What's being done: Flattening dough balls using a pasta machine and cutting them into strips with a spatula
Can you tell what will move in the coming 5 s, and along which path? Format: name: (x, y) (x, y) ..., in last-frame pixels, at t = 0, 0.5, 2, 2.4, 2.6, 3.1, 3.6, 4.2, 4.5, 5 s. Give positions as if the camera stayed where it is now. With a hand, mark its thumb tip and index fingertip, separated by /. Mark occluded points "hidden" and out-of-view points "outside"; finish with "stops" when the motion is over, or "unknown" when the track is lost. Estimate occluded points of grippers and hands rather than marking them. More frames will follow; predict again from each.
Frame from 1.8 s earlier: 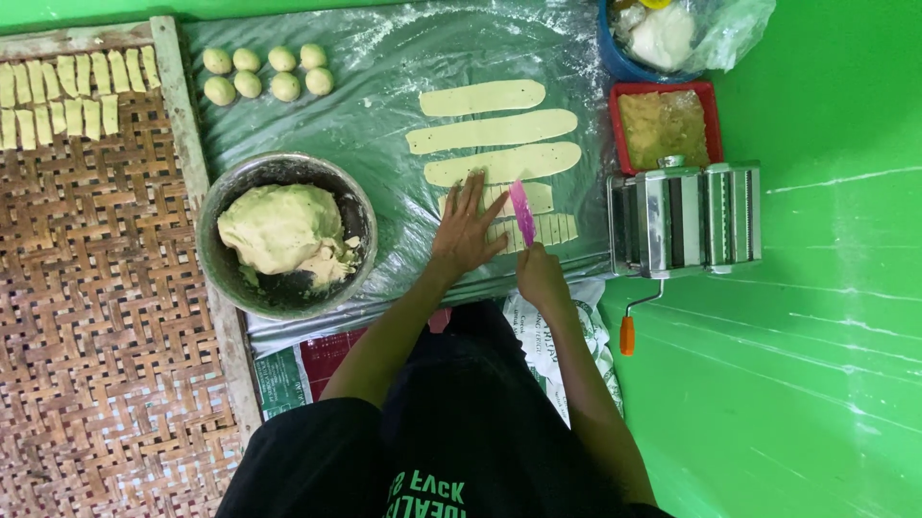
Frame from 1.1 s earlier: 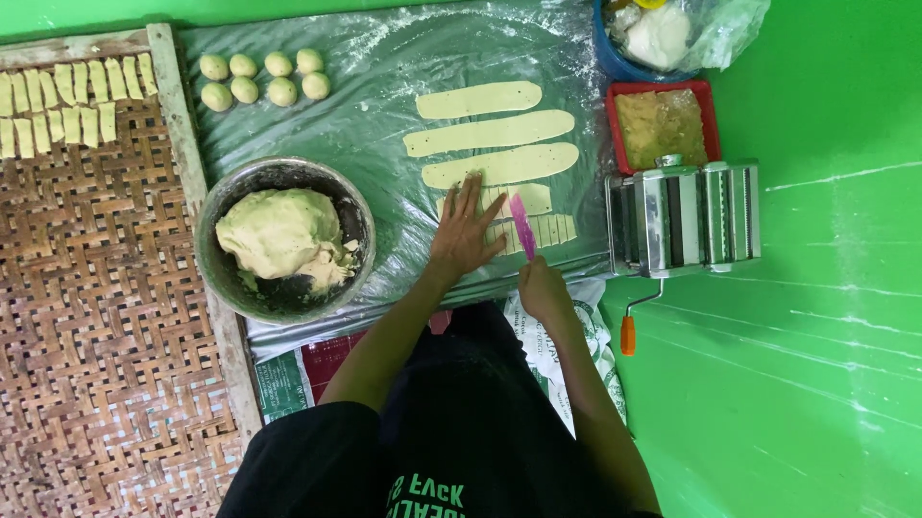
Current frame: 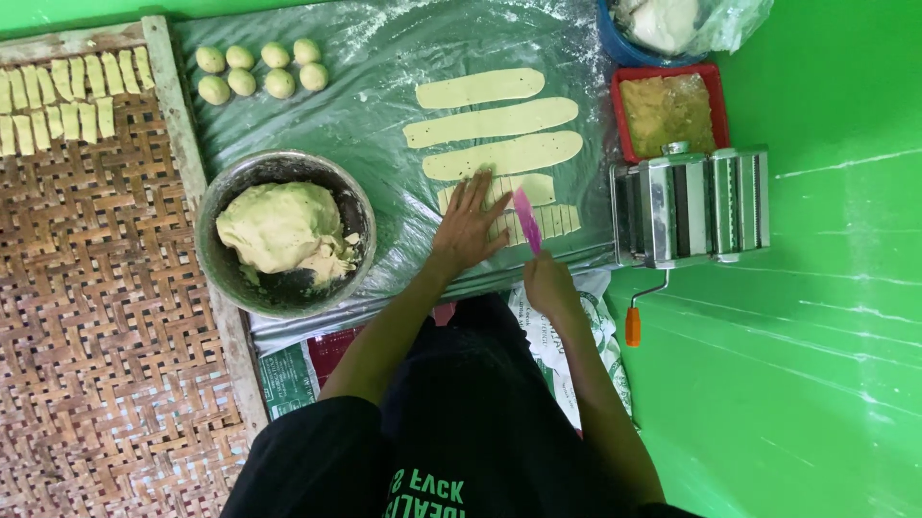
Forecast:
pink plastic spatula: (527, 222) (533, 206) (528, 207) (528, 201) (529, 213) (530, 221) (530, 224) (525, 203) (528, 218) (531, 222)
right hand: (523, 262)/(530, 270) (532, 242)/(534, 252) (527, 241)/(530, 254) (528, 238)/(529, 250) (529, 251)/(531, 262) (530, 260)/(533, 269) (534, 261)/(537, 269) (523, 240)/(526, 252) (530, 257)/(532, 268) (536, 258)/(541, 268)

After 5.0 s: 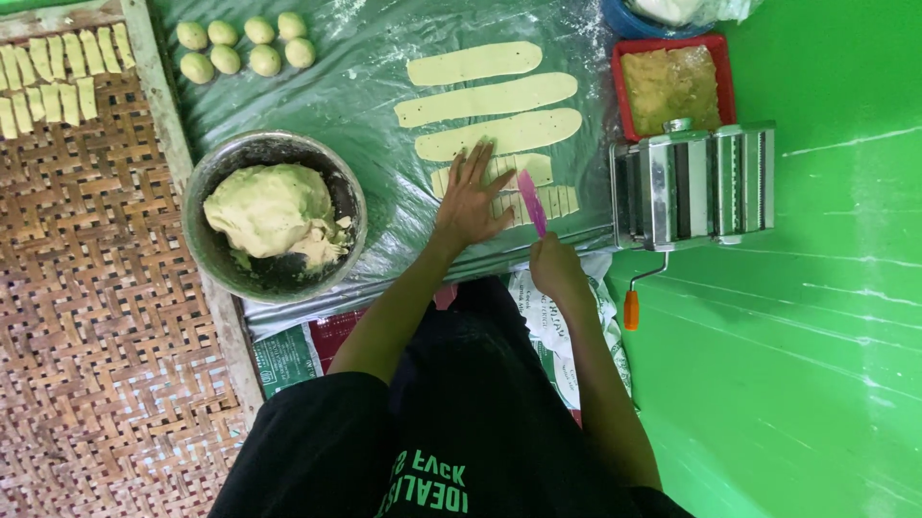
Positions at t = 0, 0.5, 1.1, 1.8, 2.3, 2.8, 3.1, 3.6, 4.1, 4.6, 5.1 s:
pink plastic spatula: (532, 203) (538, 188) (536, 179) (536, 177) (538, 193) (539, 204) (539, 209) (538, 196) (530, 179) (549, 180) (541, 179)
right hand: (537, 240)/(542, 250) (543, 227)/(542, 238) (538, 214)/(539, 228) (536, 213)/(536, 229) (537, 231)/(540, 243) (544, 241)/(547, 254) (543, 245)/(546, 257) (541, 232)/(543, 246) (531, 214)/(533, 229) (548, 222)/(544, 235) (542, 213)/(542, 228)

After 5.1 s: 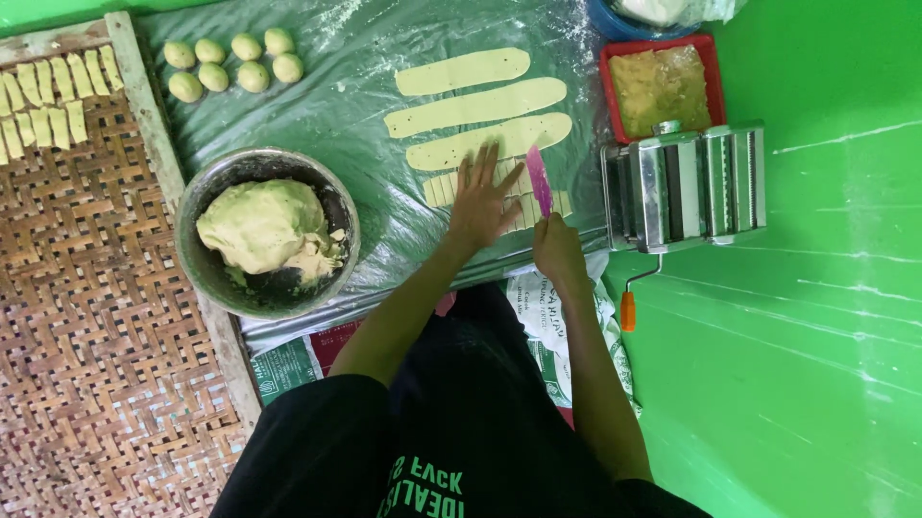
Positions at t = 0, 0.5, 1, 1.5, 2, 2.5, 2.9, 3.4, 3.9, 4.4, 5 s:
pink plastic spatula: (539, 183) (540, 183) (541, 185) (543, 206) (542, 204) (543, 208) (539, 195) (560, 201) (574, 204) (552, 181) (544, 181)
right hand: (541, 217)/(541, 231) (539, 218)/(539, 235) (544, 221)/(543, 235) (548, 240)/(545, 257) (543, 240)/(547, 252) (544, 244)/(547, 256) (541, 232)/(543, 244) (555, 251)/(547, 263) (575, 246)/(565, 262) (556, 221)/(551, 225) (549, 221)/(544, 226)

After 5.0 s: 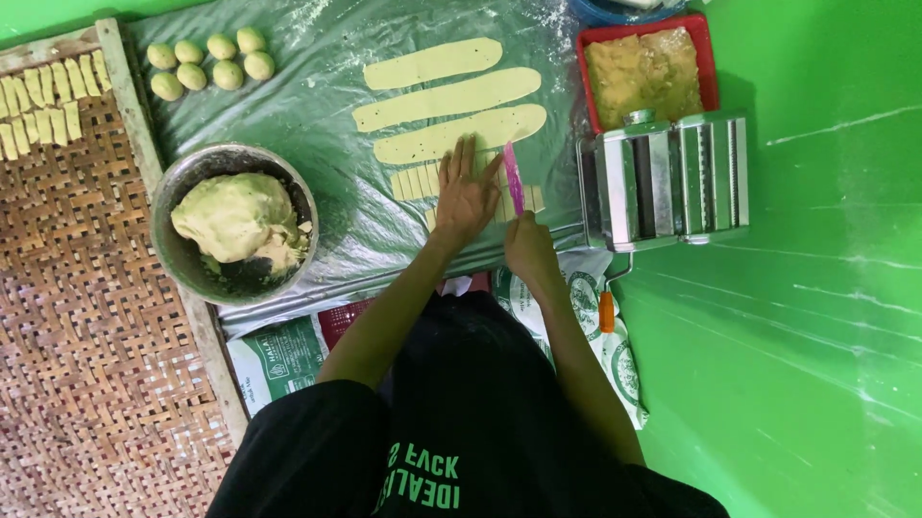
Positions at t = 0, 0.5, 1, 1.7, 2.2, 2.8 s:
right hand: (516, 221)/(516, 226) (512, 223)/(514, 229) (514, 219)/(517, 223) (507, 228)/(512, 233) (505, 238)/(511, 244) (515, 237)/(518, 238)

